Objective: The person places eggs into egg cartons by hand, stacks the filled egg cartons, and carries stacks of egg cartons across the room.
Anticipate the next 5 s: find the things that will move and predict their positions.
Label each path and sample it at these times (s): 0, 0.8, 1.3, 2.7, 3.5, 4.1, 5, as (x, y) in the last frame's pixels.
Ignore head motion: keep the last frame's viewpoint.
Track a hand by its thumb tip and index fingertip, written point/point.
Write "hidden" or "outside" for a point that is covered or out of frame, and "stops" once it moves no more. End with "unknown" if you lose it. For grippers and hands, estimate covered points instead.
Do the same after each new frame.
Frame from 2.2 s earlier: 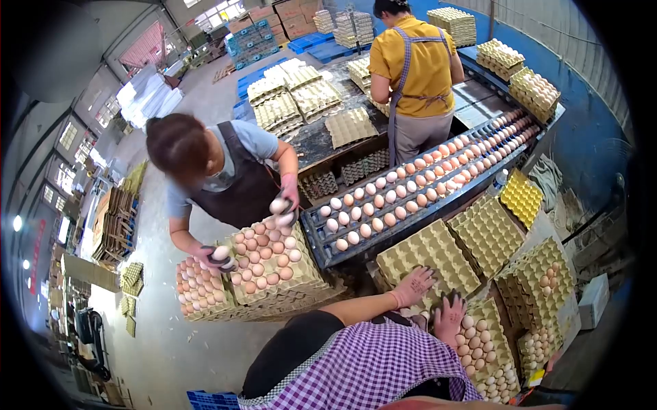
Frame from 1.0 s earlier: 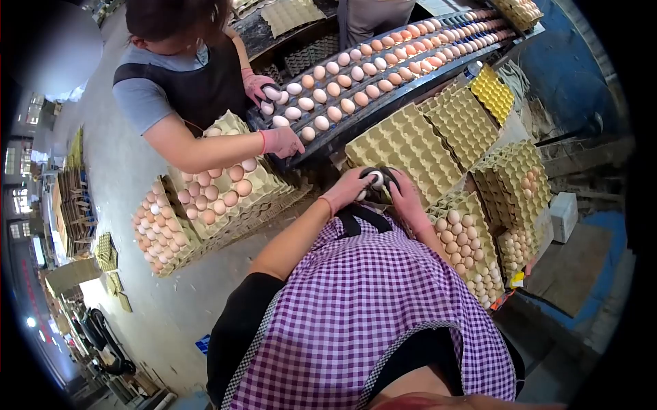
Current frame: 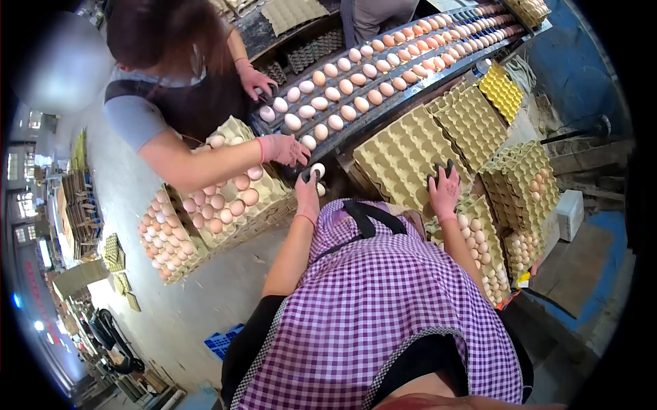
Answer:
empty cardboard egg tray: (408, 159) (408, 159) (408, 159) (445, 146) (482, 115) (469, 126) (488, 103)
light brown egg: (319, 189) (298, 165) hidden hidden hidden hidden hidden
white egg: (317, 170) (289, 150) (292, 152) hidden hidden hidden hidden
left hand: (313, 170)/(314, 167) (291, 150)/(286, 146) (291, 149)/(271, 147) (446, 107)/(451, 103) (356, 161)/(356, 159) (361, 161)/(359, 159) (371, 171)/(368, 169)
right hand: (431, 179)/(441, 167) (431, 179)/(440, 169) (432, 179)/(440, 168) (454, 189)/(469, 148) (478, 140)/(483, 118) (463, 154)/(470, 131) (487, 133)/(491, 113)

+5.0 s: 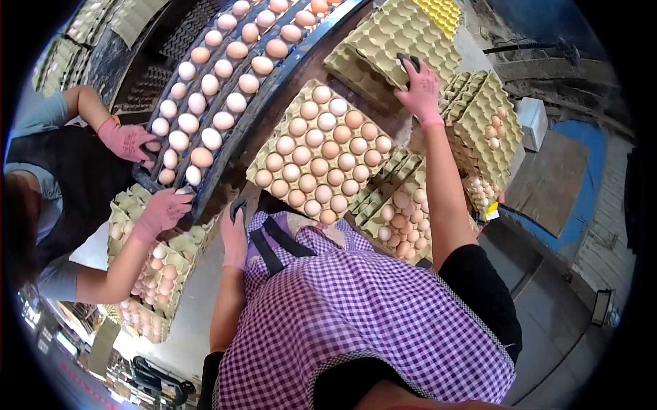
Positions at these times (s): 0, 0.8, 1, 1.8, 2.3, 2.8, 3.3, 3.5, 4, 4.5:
empty cardboard egg tray: (395, 45) (375, 80) stops
stack of filled egg trays: (142, 318) (142, 318) (142, 318) (156, 260) (163, 279) (165, 263) (203, 307) (234, 320) (276, 306) (320, 279)
left hand: (239, 208)/(238, 200) (253, 244)/(255, 236) (247, 297)/(247, 286) (195, 289)/(189, 268) (182, 305)/(172, 294) (191, 283)/(194, 270) (248, 328)/(244, 315) (278, 341)/(270, 330) (267, 335)/(266, 323) (273, 296)/(274, 282)
right hand: (396, 90)/(401, 60) (280, 229)/(267, 215) (259, 285)/(243, 275) (108, 278)/(108, 274) (134, 262)/(135, 257) (125, 250)/(127, 242) (159, 285)/(158, 275) (188, 306)/(186, 296) (260, 286)/(263, 271) (340, 278)/(345, 264)

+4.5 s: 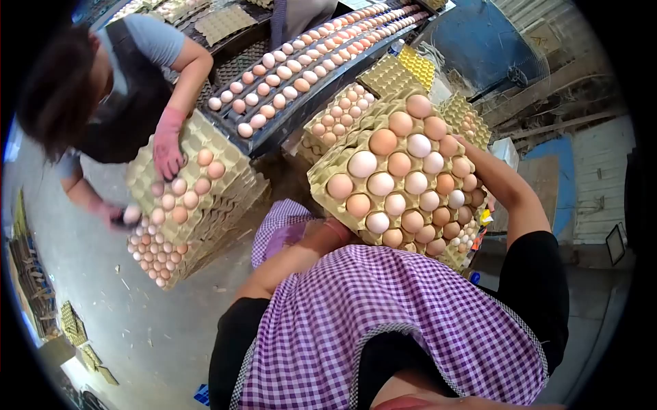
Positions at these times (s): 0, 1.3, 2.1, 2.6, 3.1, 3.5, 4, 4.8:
stack of filled egg trays: (406, 176) (388, 151) (381, 118) stops
brown egg: hidden (435, 84) (497, 95) (456, 85) (443, 81) (447, 109) (498, 194) hidden
brown egg: hidden (442, 100) (442, 100) (442, 100) (453, 81) (455, 86) hidden hidden
brown egg: hidden (451, 115) (451, 115) (451, 115) (453, 118) (503, 141) (446, 188) hidden
left hand: (354, 217)/(355, 202) (357, 184)/(354, 162) (417, 118)/(413, 92) (452, 72)/(455, 71) (454, 77)/(449, 76) (455, 70)/(460, 89) (489, 198)/(490, 180) (436, 162)/(435, 155)
right hand: (428, 148)/(425, 150) (491, 120)/(487, 108) (503, 95)/(490, 85) (467, 139)/(470, 129) (461, 115)/(465, 107) (510, 149)/(507, 137) (445, 191)/(452, 190) (442, 201)/(445, 195)

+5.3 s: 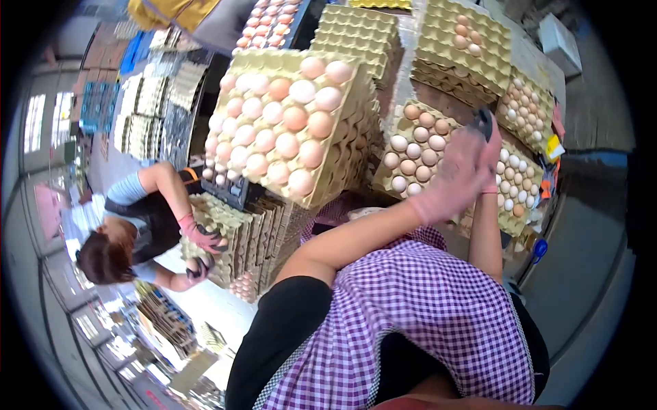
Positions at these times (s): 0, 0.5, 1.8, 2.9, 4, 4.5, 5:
brown egg: hidden hidden (194, 149) hidden (372, 166) hidden hidden
white egg: hidden (230, 91) (236, 87) (335, 70) (452, 190) (450, 187) hidden
left hand: (477, 166)/(470, 127) (184, 187)/(173, 168) (194, 158)/(190, 146) (325, 69)/(326, 50) (374, 169)/(367, 155) (401, 125)/(398, 114) (287, 230)/(308, 208)
right hand: (476, 123)/(479, 108) (276, 92)/(270, 68) (246, 83)/(254, 64) (355, 81)/(363, 52) (444, 196)/(457, 186) (437, 207)/(448, 194) (340, 131)/(339, 102)

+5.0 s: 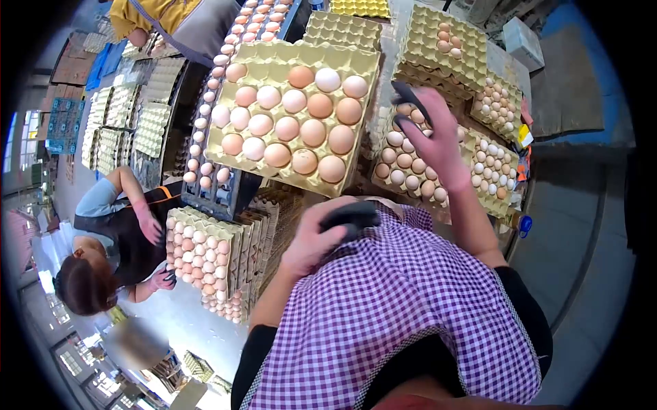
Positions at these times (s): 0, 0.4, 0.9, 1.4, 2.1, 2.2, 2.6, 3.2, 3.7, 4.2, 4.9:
empty cardboard egg tray: (342, 31) (342, 31) (342, 31) (342, 31) (342, 31) (342, 31) (342, 31) (342, 31) (328, 47) (391, 7) (412, 145)
brown egg: (245, 96) (245, 96) (245, 96) (248, 90) (313, 91) (363, 117) (465, 152) hidden hidden hidden hidden
pale egg: (354, 87) (354, 87) (354, 87) (354, 87) (400, 124) (381, 155) hidden hidden hidden hidden hidden
left hand: (358, 237)/(367, 210) (198, 184)/(205, 166) (194, 138)/(189, 123) (249, 93)/(246, 81) (287, 95)/(296, 76) (334, 123)/(337, 96) (271, 135)/(255, 107) (270, 124)/(252, 105) (267, 111)/(250, 99) (262, 112)/(249, 96) (261, 116)/(249, 98)
right hand: (403, 119)/(406, 88) (320, 62)/(316, 37) (278, 60)/(269, 41) (346, 50)/(360, 35) (421, 90)/(390, 83) (389, 120)/(373, 102) (460, 152)/(468, 147) (426, 93)/(436, 81) (348, 80)/(341, 58) (416, 24)/(419, 2) (442, 210)/(438, 183)

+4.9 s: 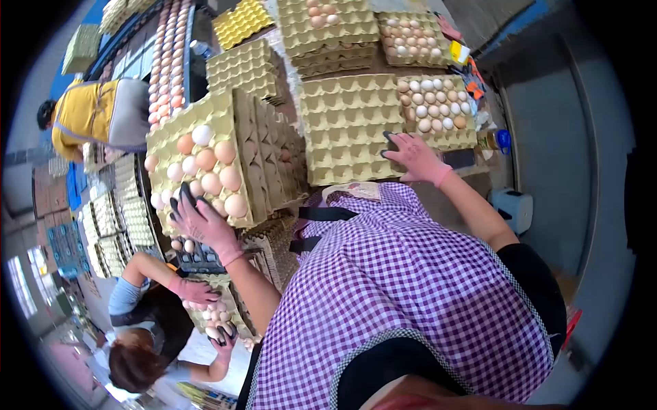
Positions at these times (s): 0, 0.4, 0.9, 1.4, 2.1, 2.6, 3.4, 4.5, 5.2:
dark smartphone: (459, 159) (459, 159) (459, 159) (466, 155) (465, 156) (459, 158) (446, 154) hidden hidden
left hand: (200, 199)/(185, 188) (194, 194)/(182, 182) (191, 197)/(175, 189) (190, 199)/(176, 191) (177, 211)/(166, 200) (198, 196)/(182, 193) (160, 214)/(149, 207) (157, 160)/(150, 148) (170, 167)/(167, 152)
right hand: (405, 176)/(387, 154) (411, 162)/(414, 140) (454, 157)/(461, 168) (455, 157)/(462, 167) (454, 155)/(468, 169) (447, 157)/(460, 172) (453, 146)/(461, 142) (180, 154)/(177, 135) (173, 128)/(168, 120)

